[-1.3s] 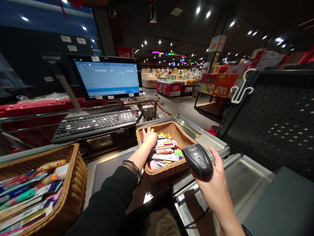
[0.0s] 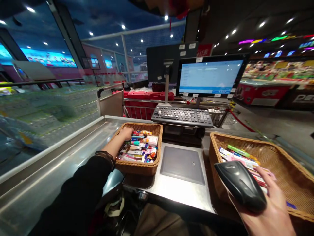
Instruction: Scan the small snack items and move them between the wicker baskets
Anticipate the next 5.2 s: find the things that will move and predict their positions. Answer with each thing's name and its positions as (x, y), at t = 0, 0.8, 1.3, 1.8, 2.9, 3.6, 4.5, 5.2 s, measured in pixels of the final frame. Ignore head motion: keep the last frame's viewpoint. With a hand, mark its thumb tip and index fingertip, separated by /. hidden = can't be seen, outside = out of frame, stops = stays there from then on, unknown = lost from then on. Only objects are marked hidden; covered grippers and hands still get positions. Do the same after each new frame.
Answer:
black handheld barcode scanner: (240, 186) (183, 165) (188, 162) (212, 171) outside outside (186, 161) (170, 164)
red and blue candy pack: (136, 134) (135, 135) (167, 134) (195, 139) (250, 153) (248, 152) hidden hidden
left hand: (131, 136)/(134, 133) (132, 136)/(134, 135) (160, 135)/(164, 132) (184, 139)/(189, 137) (240, 150)/(241, 150) (239, 149)/(242, 149) (135, 140)/(138, 137) (130, 142)/(131, 138)
right hand: (233, 192)/(233, 181) (188, 173)/(182, 159) (195, 173)/(188, 160) (221, 183)/(214, 166) outside (308, 210)/outside (187, 171)/(186, 161) (174, 172)/(169, 160)

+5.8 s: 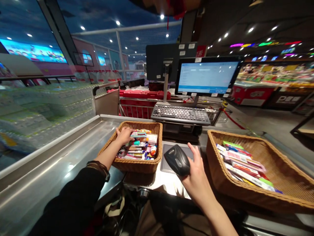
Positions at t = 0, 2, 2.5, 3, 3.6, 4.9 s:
black handheld barcode scanner: (177, 161) (299, 205) (300, 206) (243, 188) (193, 171) (211, 175)
slim light blue snack stick: (137, 136) (243, 151) (244, 152) (238, 151) stops
blue candy stick pack: (132, 137) (132, 137) (132, 137) (132, 137) (132, 137) (190, 150)
left hand: (134, 139)/(135, 134) (238, 153)/(237, 147) (237, 153)/(237, 147) (183, 133)/(184, 131) (130, 143)/(131, 139) (180, 150)/(185, 147)
right hand: (182, 169)/(177, 157) (298, 214)/(298, 198) (296, 214)/(299, 198) unknown

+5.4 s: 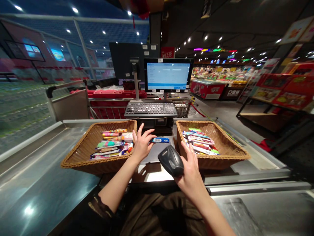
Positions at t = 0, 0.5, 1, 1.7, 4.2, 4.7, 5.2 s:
black handheld barcode scanner: (171, 161) (173, 161) (210, 161) (238, 166) hidden (156, 136) (165, 138)
blue candy stick pack: (160, 140) (161, 139) (192, 136) (207, 148) hidden (202, 149) (202, 149)
teal and pink candy tube: (109, 144) (109, 144) (109, 144) (109, 144) (113, 137) (129, 133) (151, 129)
left hand: (153, 141)/(156, 139) (154, 141)/(157, 138) (182, 138)/(186, 135) (199, 149)/(203, 146) (110, 141)/(112, 135) (125, 138)/(126, 132) (146, 132)/(149, 126)
right hand: (179, 168)/(172, 156) (180, 168)/(174, 157) (209, 168)/(209, 156) (234, 172)/(237, 163) unknown

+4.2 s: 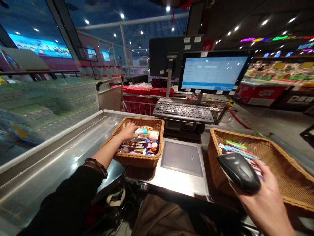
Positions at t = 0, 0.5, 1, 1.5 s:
black handheld barcode scanner: hidden (190, 144) (200, 149) (200, 153)
teal and pink candy tube: (140, 132) (157, 132) (182, 133) (186, 133)
left hand: (137, 135)/(139, 130) (153, 137)/(155, 130) (176, 135)/(179, 129) (180, 136)/(183, 130)

